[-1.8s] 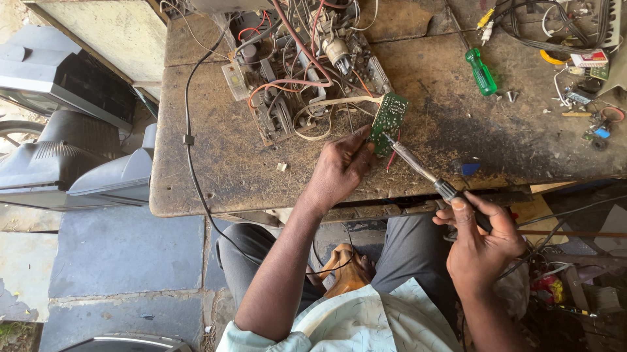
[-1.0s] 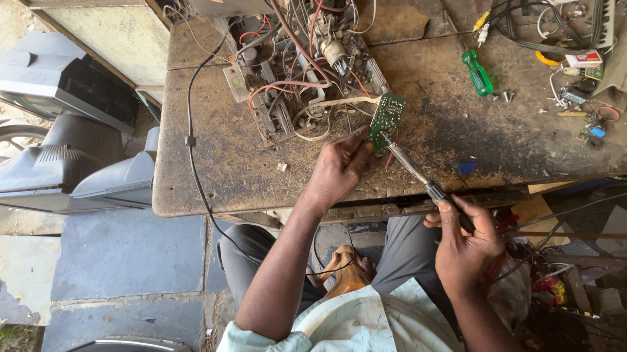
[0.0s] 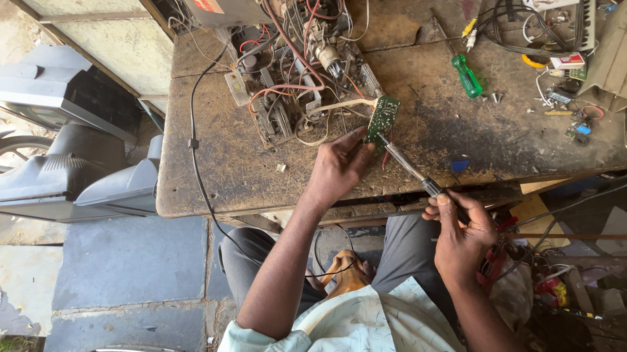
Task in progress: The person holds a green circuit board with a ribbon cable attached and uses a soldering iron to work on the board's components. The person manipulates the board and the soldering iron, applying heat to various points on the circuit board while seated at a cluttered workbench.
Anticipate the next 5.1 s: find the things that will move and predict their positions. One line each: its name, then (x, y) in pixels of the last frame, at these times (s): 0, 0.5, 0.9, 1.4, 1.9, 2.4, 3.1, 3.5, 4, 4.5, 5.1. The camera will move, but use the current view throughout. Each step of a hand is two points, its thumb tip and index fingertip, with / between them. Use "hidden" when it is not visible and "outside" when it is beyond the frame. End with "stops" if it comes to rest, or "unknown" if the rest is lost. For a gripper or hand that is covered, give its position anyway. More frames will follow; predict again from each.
green circuit board with ribbon cable: (382, 121) (376, 110) (395, 107) (385, 115) (387, 116) (388, 122) (387, 144) (377, 145) (371, 149) (375, 155) (370, 156)
soldering iron with black handle: (429, 185) (445, 179) (467, 178) (451, 185) (440, 179) (494, 176) (455, 109) (444, 131) (452, 144) (427, 148) (477, 169)
left hand: (369, 149)/(365, 132) (362, 143)/(359, 118) (368, 155)/(364, 124) (365, 141)/(369, 135) (368, 143)/(370, 134) (365, 145)/(371, 131) (378, 136)/(366, 148) (350, 171)/(324, 136) (357, 155)/(346, 122) (357, 148)/(364, 126) (352, 149)/(358, 127)
right hand: (443, 198)/(444, 192) (463, 194)/(468, 186) (488, 195)/(490, 193) (473, 201)/(476, 193) (460, 192)/(463, 187) (521, 201)/(505, 191) (408, 138)/(429, 129) (403, 148)/(420, 153) (404, 159)/(412, 155) (374, 177)/(402, 170) (491, 182)/(499, 164)

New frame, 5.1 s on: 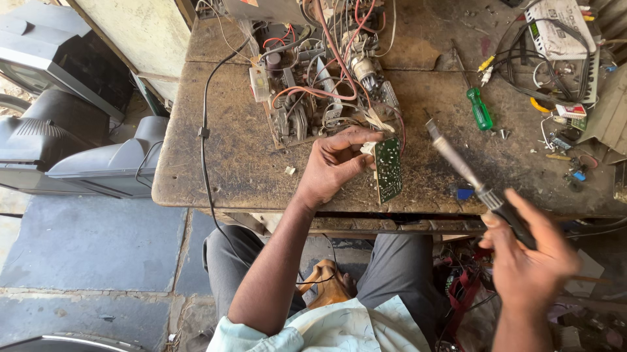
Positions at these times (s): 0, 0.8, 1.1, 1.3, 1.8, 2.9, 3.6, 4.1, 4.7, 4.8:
soldering iron with black handle: (486, 197) (466, 191) (467, 193) (465, 194) (463, 196) (458, 204) (453, 205) (452, 202) (455, 199) (455, 197)
right hand: (498, 211)/(508, 195) (485, 205)/(493, 195) (485, 208)/(493, 198) (478, 211)/(492, 200) (476, 214)/(488, 206) (468, 225)/(480, 208) (463, 228)/(474, 207) (462, 226)/(472, 209) (468, 217)/(482, 202) (469, 214)/(482, 197)

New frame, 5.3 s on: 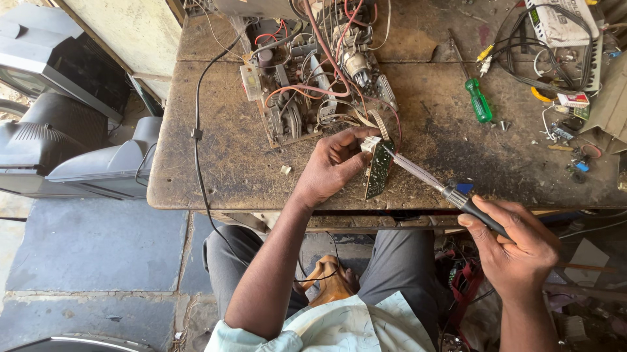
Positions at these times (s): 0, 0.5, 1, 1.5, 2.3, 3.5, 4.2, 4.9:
soldering iron with black handle: (453, 196) (455, 199) (461, 187) (457, 188) (451, 192) (445, 208) (442, 211) (453, 196)
right hand: (467, 212)/(479, 195) (466, 220)/(477, 202) (475, 206)/(481, 194) (470, 208)/(479, 187) (463, 209)/(471, 190) (449, 224)/(466, 208) (447, 226)/(462, 213) (464, 212)/(474, 190)

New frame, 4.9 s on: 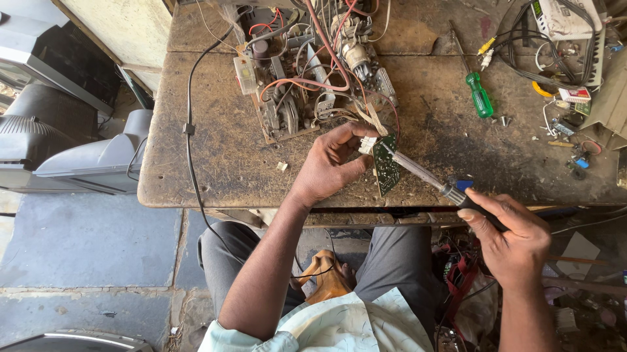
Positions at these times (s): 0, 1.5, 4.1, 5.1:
green circuit board with ribbon cable: (387, 164) (390, 161) hidden (392, 180)
soldering iron with black handle: (452, 194) (532, 217) (323, 262) (497, 197)
left hand: (368, 162)/(377, 136) (374, 163)/(378, 137) (179, 284)/(160, 274) (372, 172)/(376, 146)
right hand: (463, 210)/(473, 188) (583, 228)/(570, 225) (328, 271)/(333, 268) (530, 215)/(529, 215)

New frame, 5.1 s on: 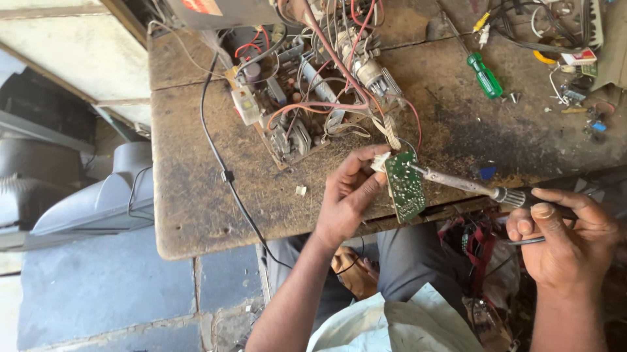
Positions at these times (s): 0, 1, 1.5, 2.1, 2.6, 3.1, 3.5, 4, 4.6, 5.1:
green circuit board with ribbon cable: (405, 185) (373, 184) stops
soldering iron with black handle: (506, 196) (464, 183) (469, 176) (472, 164) (466, 175) (464, 174) (462, 175) (463, 175) (472, 173) (473, 171)
left hand: (384, 177)/(387, 151) (361, 170)/(367, 146) (363, 169)/(371, 144) (363, 165)/(372, 139) (363, 166)/(372, 142) (361, 163)/(369, 137) (364, 164)/(370, 138) (363, 163)/(369, 137) (367, 167)/(373, 141) (366, 168)/(372, 141)
right hand: (540, 213)/(539, 213) (492, 185)/(485, 189) (498, 177)/(493, 179) (497, 161)/(495, 162) (494, 178)/(500, 172) (490, 176)/(490, 175) (489, 177)/(488, 176) (490, 177)/(489, 176) (496, 177)/(510, 167) (496, 176)/(510, 164)

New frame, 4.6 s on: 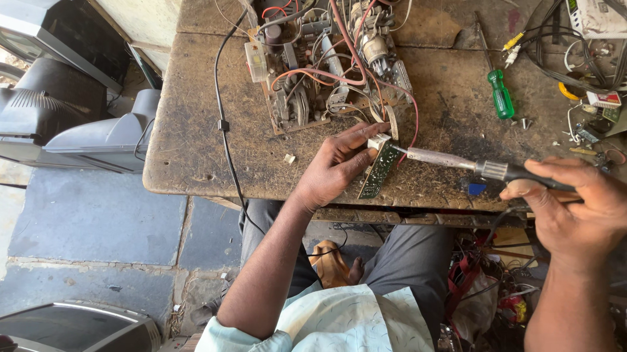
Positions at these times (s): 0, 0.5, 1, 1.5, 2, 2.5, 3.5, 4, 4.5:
green circuit board with ribbon cable: (380, 169) (379, 170) (378, 171) (378, 169) (378, 167) (392, 164) (384, 156) (385, 158) (384, 152)
soldering iron with black handle: (491, 170) (492, 167) (492, 164) (478, 178) (473, 187) (596, 325) outside outside hidden
left hand: (378, 153)/(388, 126) (377, 153)/(387, 126) (377, 154)/(386, 127) (375, 152)/(386, 126) (367, 150)/(379, 126) (384, 147)/(394, 123) (372, 137)/(380, 118) (378, 135)/(386, 115) (377, 131)/(388, 111)
right hand: (517, 176)/(534, 167) (516, 175)/(534, 163) (525, 166)/(523, 162) (502, 184)/(498, 181) (488, 201)/(490, 188) (607, 291)/outside outside outside (618, 139)/outside

